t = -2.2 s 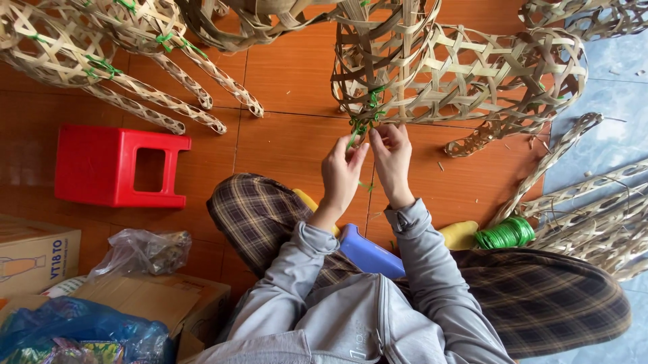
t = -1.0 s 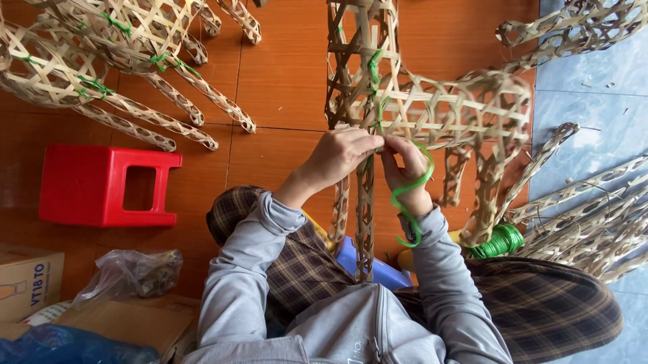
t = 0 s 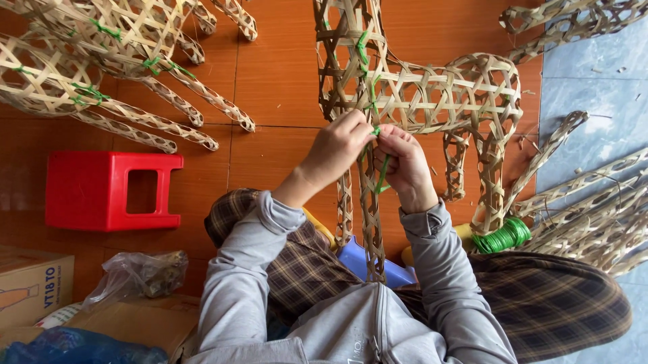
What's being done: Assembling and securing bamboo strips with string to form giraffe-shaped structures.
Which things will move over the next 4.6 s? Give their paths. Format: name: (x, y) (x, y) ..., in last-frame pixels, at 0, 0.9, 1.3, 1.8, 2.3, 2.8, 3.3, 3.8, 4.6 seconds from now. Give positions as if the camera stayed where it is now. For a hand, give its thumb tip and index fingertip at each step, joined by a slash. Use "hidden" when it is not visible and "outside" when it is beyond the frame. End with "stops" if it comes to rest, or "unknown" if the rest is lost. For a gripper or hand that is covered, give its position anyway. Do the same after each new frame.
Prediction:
woven bamboo giraffe frame: (410, 96) (425, 94) (422, 96) (420, 98) (413, 96) (409, 100) (406, 98) (450, 102) (421, 100)
length of green string: (383, 162) (377, 137) (395, 136) (389, 140) (375, 146) (369, 155) (360, 147) (364, 175) (364, 175)
left hand: (374, 138)/(368, 131) (376, 122)/(368, 133) (389, 137)/(383, 130) (380, 127)/(373, 124) (373, 113)/(375, 119) (368, 122)/(362, 126) (354, 156)/(338, 127) (351, 147)/(352, 125) (351, 144)/(348, 131)
right hand: (386, 133)/(381, 133) (398, 133)/(398, 140) (385, 153)/(387, 152) (387, 129)/(388, 123) (383, 125)/(382, 120) (447, 129)/(493, 92) (469, 162)/(473, 156) (468, 140)/(492, 126) (474, 137)/(515, 118)

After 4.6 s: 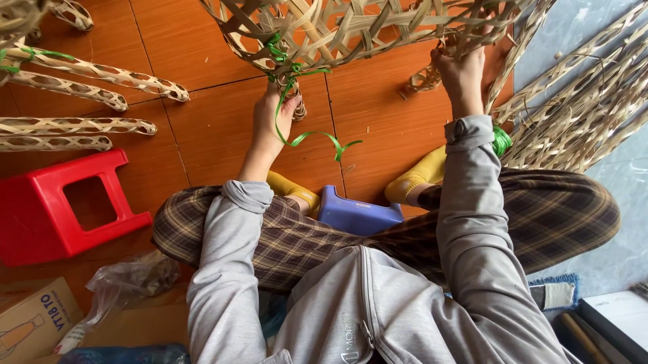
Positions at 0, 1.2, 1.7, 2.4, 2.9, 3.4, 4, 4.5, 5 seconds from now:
woven bamboo giraffe frame: (359, 22) outside stops
length of green string: (304, 135) (304, 135) (329, 127) (307, 165) (293, 176) (284, 180) (295, 155) (313, 147) (345, 123)
red-handled scissors: hidden hidden hidden hidden hidden hidden (307, 73) (358, 138) (355, 144)
left hand: (298, 94)/(290, 80) (278, 97)/(271, 75) (287, 81)/(291, 87) (286, 101)/(288, 103) (288, 109)/(288, 116) (281, 126)/(273, 134) (299, 124)/(289, 134) (307, 132)/(302, 137) (341, 127)/(332, 133)
right hand: (438, 48)/(483, 13) (513, 74)/(523, 51) (526, 107)/(529, 101) unknown

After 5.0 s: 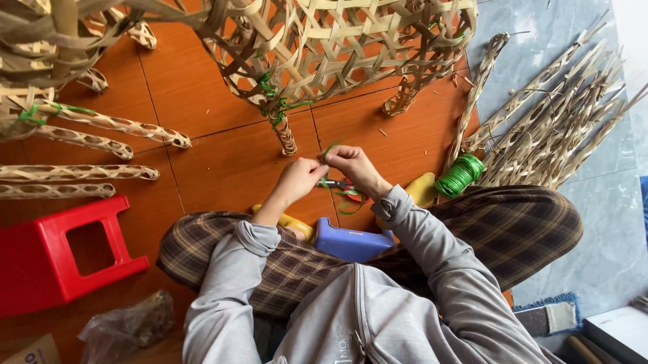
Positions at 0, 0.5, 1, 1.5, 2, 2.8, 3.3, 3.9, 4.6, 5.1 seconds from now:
woven bamboo giraffe frame: (339, 45) (331, 36) (262, 97) (246, 99) (250, 100) (251, 101) (256, 101) (256, 100) (259, 100) (263, 98)
length of green string: (326, 162) (387, 144) (331, 189) (326, 110) (330, 118) (323, 121) (327, 121) (328, 122) (333, 125) (336, 124)
left hand: (323, 166)/(315, 172) (272, 118)/(261, 116) (246, 100)/(247, 101) (317, 119)/(317, 117) (328, 123)/(328, 122) (330, 125)/(333, 127) (332, 127)/(335, 131) (332, 128)/(336, 132) (333, 130)/(337, 132) (340, 128)/(342, 133)
right hand: (333, 154)/(328, 154) (384, 118)/(386, 113) (328, 182)/(328, 184) (333, 123)/(336, 126) (327, 121)/(330, 120) (328, 129)/(332, 127) (331, 129)/(335, 127) (333, 130)/(336, 128) (333, 131)/(340, 130) (336, 130)/(339, 134)

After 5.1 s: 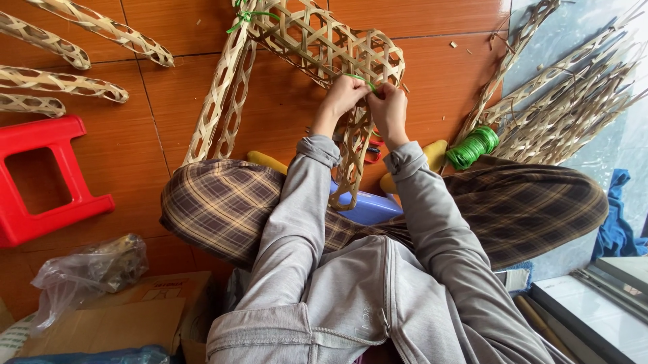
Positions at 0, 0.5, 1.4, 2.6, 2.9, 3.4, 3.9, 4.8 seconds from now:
length of green string: (364, 83) (365, 84) (366, 84) (368, 88) (368, 89) (366, 85) (387, 100) (364, 89)
left hand: (369, 89)/(370, 94) (372, 87)/(371, 97) (371, 87)/(369, 98) (371, 97)/(377, 96) (367, 95)/(372, 99) (372, 89)/(366, 102) (368, 91)/(365, 99) (351, 86)/(347, 90)
right hand: (370, 92)/(371, 97) (374, 96)/(377, 98) (373, 94)/(376, 93) (373, 94)/(377, 96) (373, 97)/(379, 98) (369, 99)/(371, 94) (403, 96)/(404, 95) (375, 91)/(378, 90)

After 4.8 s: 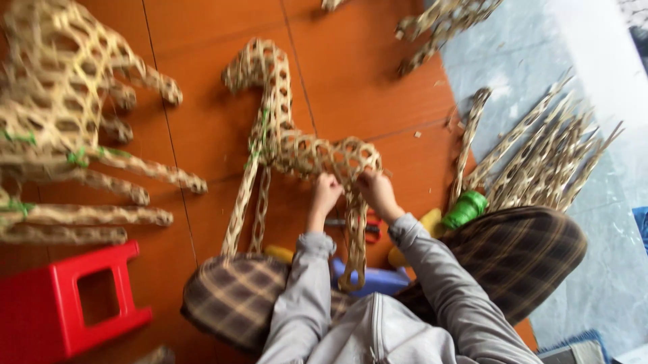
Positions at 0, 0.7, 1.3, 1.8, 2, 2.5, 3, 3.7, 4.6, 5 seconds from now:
woven bamboo giraffe frame: (309, 155) (313, 165) (304, 166) (306, 166) (304, 163) (305, 163) (312, 164) (305, 158) (302, 157) (291, 162)
length of green string: (349, 182) (346, 177) (355, 195) (344, 202) (338, 205) (327, 193) (353, 200) (349, 181) (355, 159) (364, 163)
left hand: (340, 183)/(337, 186) (347, 188)/(348, 186) (345, 189)/(342, 190) (336, 189)/(345, 182) (336, 192)/(337, 189) (339, 178)/(342, 184) (345, 179)/(348, 180) (355, 188)/(357, 185) (350, 185)/(351, 184) (346, 182)/(347, 178)
right hand: (356, 182)/(358, 180) (341, 183)/(340, 180) (345, 194)/(344, 189) (345, 189)/(341, 184) (356, 186)/(354, 180) (350, 175)/(347, 178) (350, 185)/(351, 182) (364, 167)/(362, 144) (354, 189)/(337, 168) (346, 191)/(345, 185)

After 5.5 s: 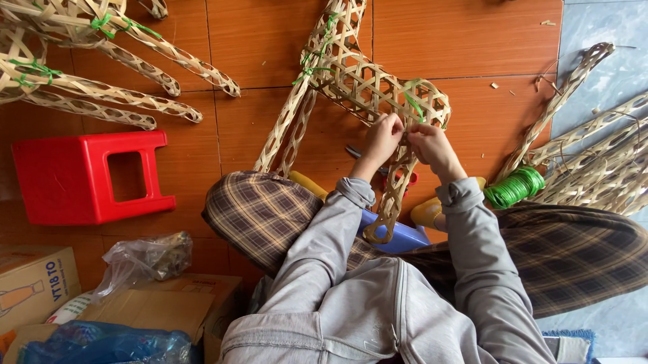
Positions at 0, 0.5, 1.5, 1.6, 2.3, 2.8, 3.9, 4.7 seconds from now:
woven bamboo giraffe frame: (362, 86) (362, 84) (333, 69) (333, 69) (333, 69) (333, 69) (333, 69) (427, 45)
length of green string: (415, 107) (426, 110) (368, 123) (371, 121) (390, 121) (413, 131) hidden hidden
red-handled scissors: (390, 171) (390, 171) (392, 171) (389, 171) (439, 141) (428, 152) (447, 161) (447, 161)
left hand: (399, 130)/(402, 120) (400, 138)/(403, 137) (376, 85)/(391, 82) (374, 84)/(387, 83) (390, 94)/(401, 97) (415, 104)/(416, 102) (329, 74)/(319, 54) (338, 90)/(327, 83)
right hand: (407, 134)/(404, 135) (425, 110)/(427, 112) (396, 186)/(398, 175) (398, 180)/(397, 171) (430, 160)/(448, 143) (407, 151)/(419, 130) (423, 137)/(406, 146) (450, 106)/(461, 98)

